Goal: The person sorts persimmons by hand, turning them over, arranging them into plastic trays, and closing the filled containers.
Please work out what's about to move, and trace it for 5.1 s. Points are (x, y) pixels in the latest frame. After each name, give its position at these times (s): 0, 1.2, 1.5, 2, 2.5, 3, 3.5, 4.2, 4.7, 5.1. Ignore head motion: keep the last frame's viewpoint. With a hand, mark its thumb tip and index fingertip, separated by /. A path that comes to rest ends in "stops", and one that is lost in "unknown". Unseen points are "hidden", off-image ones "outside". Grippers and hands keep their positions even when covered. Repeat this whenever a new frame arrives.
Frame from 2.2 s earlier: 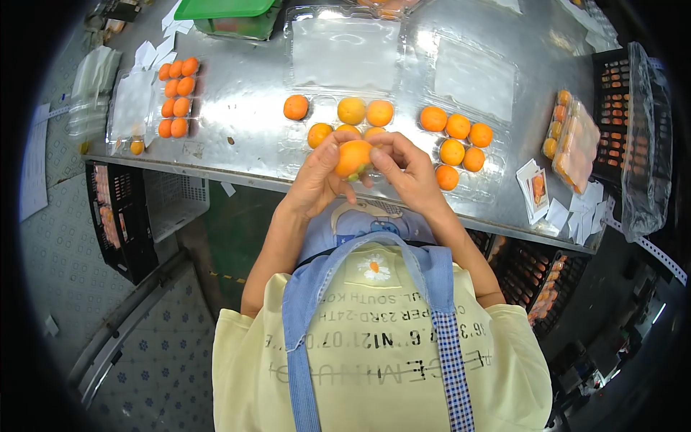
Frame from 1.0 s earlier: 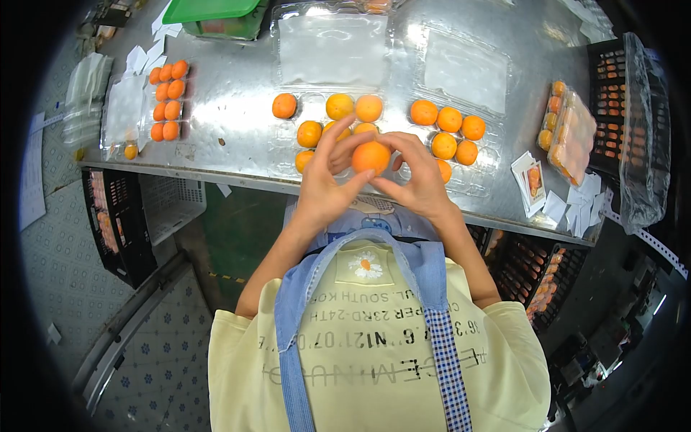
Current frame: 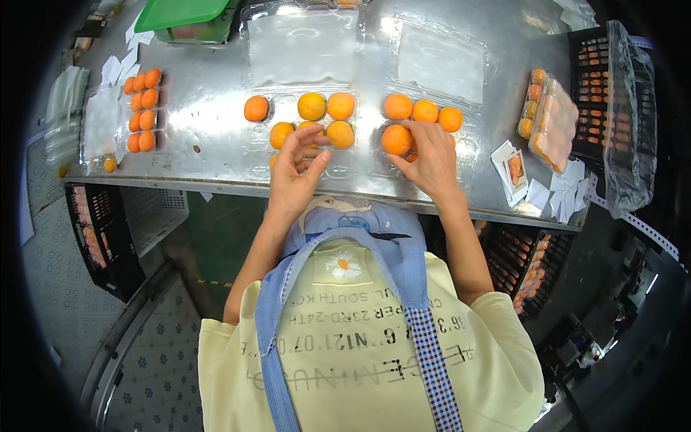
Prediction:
orange persimmon: (256, 108) (253, 105) (255, 107) (313, 130) (494, 109) hidden hidden hidden hidden hidden
clear clamshell tray of yellow persimmons: (304, 108) (304, 108) (304, 108) (304, 108) (304, 108) (304, 108) (308, 105) (308, 108) (264, 119) (223, 132)
left hand: (328, 156)/(320, 128) (258, 104)/(252, 89) (244, 99)/(250, 93) (289, 123)/(323, 115) (291, 130)/(306, 126) (242, 114)/(240, 109) (260, 73)/(251, 75) (254, 83)/(259, 80) (196, 115)/(208, 106) (179, 143)/(190, 140)
right hand: (398, 153)/(409, 126) (396, 150)/(397, 138) (392, 147)/(391, 135) (328, 154)/(339, 108) (500, 116)/(493, 105) (605, 99)/(599, 86) (346, 131)/(351, 108) (344, 135)/(364, 108) (314, 125)/(325, 94) (252, 107)/(263, 88)

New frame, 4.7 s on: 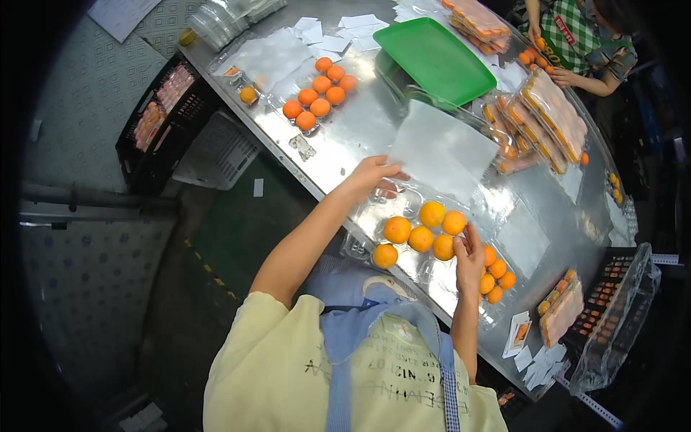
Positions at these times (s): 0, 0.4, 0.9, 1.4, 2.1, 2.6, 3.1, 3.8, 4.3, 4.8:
clear clamshell tray of yellow persimmons: (425, 207) (378, 182) (389, 179) (392, 171) stops
empty clear clamshell tray: (243, 73) (243, 73) (243, 73) (243, 73) (243, 73) (235, 66) (207, 54) (196, 51) (166, 55) outside
yellow-orange persimmon: (248, 95) (248, 95) (248, 95) (248, 95) (248, 95) (248, 95) (248, 95) (248, 95) (251, 63) (275, 78)
white foam sheet: (246, 59) (246, 59) (246, 59) (246, 59) (246, 59) (246, 51) (349, 19) (336, 31) stops
printed fruit label card: (231, 71) (231, 71) (231, 71) (231, 71) (231, 71) (236, 43) hidden hidden hidden hidden
left hand: (399, 165)/(400, 164) (346, 158)/(350, 162) (355, 179)/(359, 194) (244, 105)/(248, 105) (233, 72)/(230, 76) (233, 63)/(234, 71) (198, 61)/(205, 63) (178, 64)/(185, 65) (138, 59)/(142, 57) outside
right hand: (455, 238)/(468, 223) (417, 189)/(427, 182) (432, 171)/(439, 168) (370, 105)/(373, 100) (237, 49)/(234, 46) (230, 44)/(229, 41) (333, 12)/(354, 10) (221, 62)/(235, 42) (224, 46)/(230, 47) (241, 52)/(248, 52)

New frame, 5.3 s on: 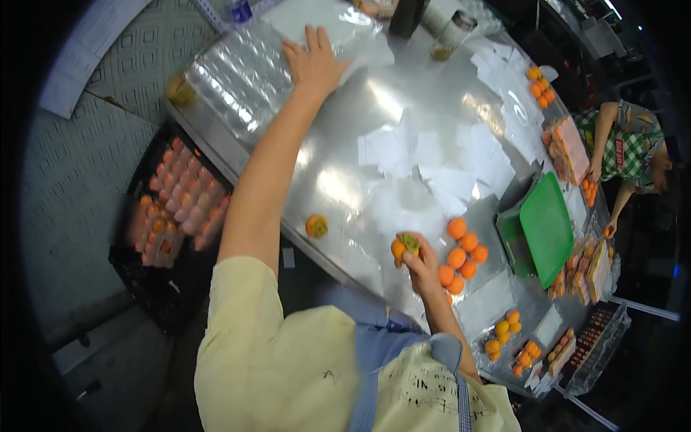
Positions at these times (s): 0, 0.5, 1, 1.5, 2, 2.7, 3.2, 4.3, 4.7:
empty clear clamshell tray: (275, 65) (304, 82) hidden hidden hidden hidden hidden hidden hidden
yellow-orange persimmon: (405, 247) (421, 276) (473, 333) (508, 327) (507, 327) (499, 323) stops
yellow-orange persimmon: (316, 226) (324, 230) (461, 321) (491, 356) (498, 356) (496, 353) (496, 353) (514, 349) (515, 348)
left hand: (345, 54)/(319, 26) (329, 235)/(327, 217) (458, 323)/(461, 309) (486, 364)/(491, 346) (495, 363)/(498, 347) (493, 360)/(496, 344) (493, 360)/(497, 342) (470, 343)/(467, 337) (468, 338)/(459, 336)
right hand: (404, 255)/(400, 237) (434, 293)/(441, 273) (486, 348)/(497, 341) (523, 344)/(527, 338) (525, 344)/(521, 337) (521, 339)/(520, 337) (518, 340)/(527, 334) (506, 348)/(515, 343) (507, 351)/(517, 347)

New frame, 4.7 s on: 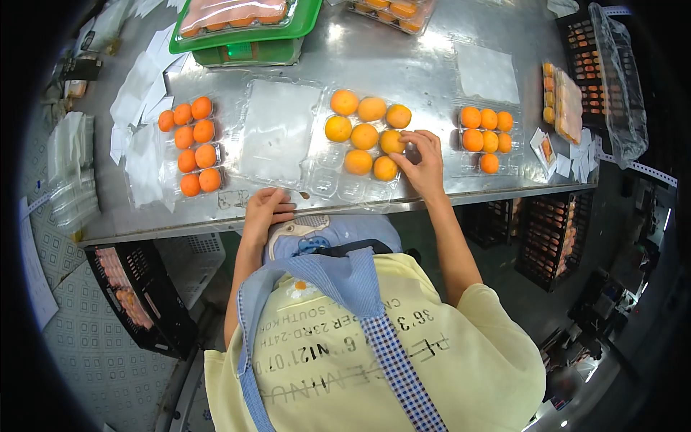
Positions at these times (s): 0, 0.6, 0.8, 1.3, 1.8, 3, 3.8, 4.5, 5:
clear clamshell tray of yellow persimmons: (324, 143) (320, 147) (299, 161) (145, 192) (97, 219) (105, 187) stops
yellow-orange persimmon: (392, 141) (73, 215) (73, 215) (73, 215) (73, 215) (73, 215) (73, 215) (73, 215) hidden
yellow-orange persimmon: (344, 103) (344, 103) (344, 103) (344, 103) (344, 103) (344, 103) (137, 133) (130, 134) (140, 160)
left hand: (281, 189)/(281, 191) (261, 173)/(274, 186) (240, 191)/(258, 200) (118, 244)/(130, 237) (86, 255)/(96, 258) (94, 215)/(101, 215) (105, 163)/(102, 152) (98, 160)/(95, 151) (78, 195)/(86, 178)
right hand: (396, 154)/(407, 135) (410, 154)/(411, 149) (397, 164)/(400, 156) (197, 171)/(200, 157) (112, 197)/(116, 188) (104, 207)/(108, 200) (103, 210)/(101, 208) (102, 210)/(100, 205) unknown

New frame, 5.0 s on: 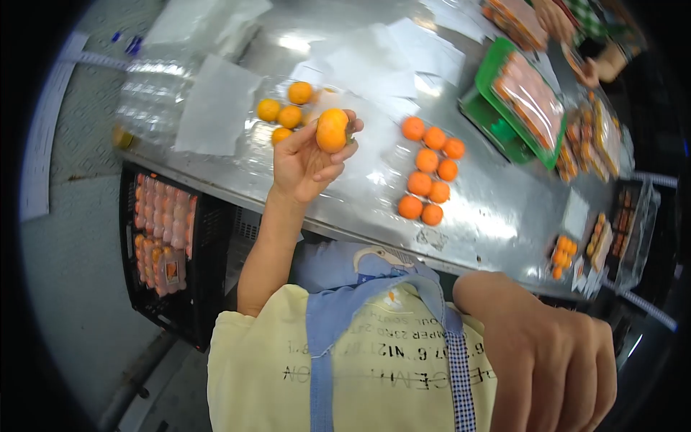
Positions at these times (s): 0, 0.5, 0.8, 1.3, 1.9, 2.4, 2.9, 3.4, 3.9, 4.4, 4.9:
clear clamshell tray of orange persimmons: (569, 238) (569, 238) (569, 238) (569, 238) (569, 238) (566, 246) (556, 248) (545, 241) stops
yellow-orange persimmon: (333, 131) (514, 259) (543, 282) (554, 289) (551, 270) (507, 269) stops
full clear clamshell box of persimmons: (607, 138) (607, 138) (607, 138) (607, 138) (607, 138) (607, 138) (607, 138) (605, 138) (606, 192) (565, 250) (571, 253)
left hand: (312, 121)/(351, 115) (513, 259)/(516, 247) (548, 284)/(544, 275) (558, 291)/(551, 283) (548, 263)/(543, 258) (544, 259)/(541, 256) (525, 255)/(524, 254) (510, 262)/(509, 262) (519, 255)/(516, 246) (558, 247)/(550, 239) (573, 244)/(580, 230)
right hand: outside/(562, 429) (589, 397)/(582, 402) (603, 360)/(597, 366) (556, 297)/(565, 287) (555, 278)/(564, 270) (574, 271)/(582, 268) (605, 222)/(606, 216) (622, 163)/(614, 161) (613, 224)/(610, 213) (564, 274)/(564, 271) (561, 275)/(550, 273)

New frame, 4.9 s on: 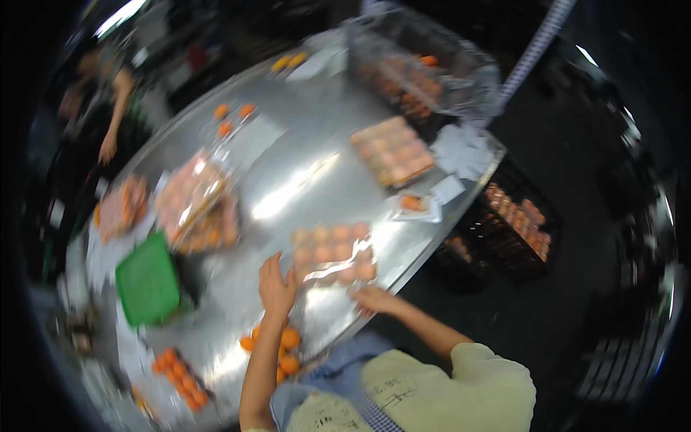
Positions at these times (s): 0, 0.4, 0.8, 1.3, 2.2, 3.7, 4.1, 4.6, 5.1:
full clear clamshell box of persimmons: (334, 254) (336, 238) (331, 239) (332, 240) (324, 238) (322, 255) (327, 255) (330, 255) (315, 256)
white foam sheet: (334, 252) (334, 252) (334, 252) (334, 252) (334, 252) (330, 253) (312, 213) (301, 201) (292, 211)
left hand: (294, 271)/(278, 252) (308, 248)/(296, 246) (306, 273)/(308, 269) (307, 269)/(306, 265) (325, 271)/(326, 269) (327, 302)/(332, 303) (298, 315)/(303, 313) (294, 313)/(297, 311) (261, 329)/(264, 325)
right hand: (351, 288)/(353, 291) (351, 239)/(359, 237) (307, 268)/(297, 250) (296, 272)/(289, 263) (322, 269)/(303, 254) (340, 276)/(323, 265) (310, 198)/(312, 187) (296, 187)/(288, 176) (309, 282)/(298, 270)

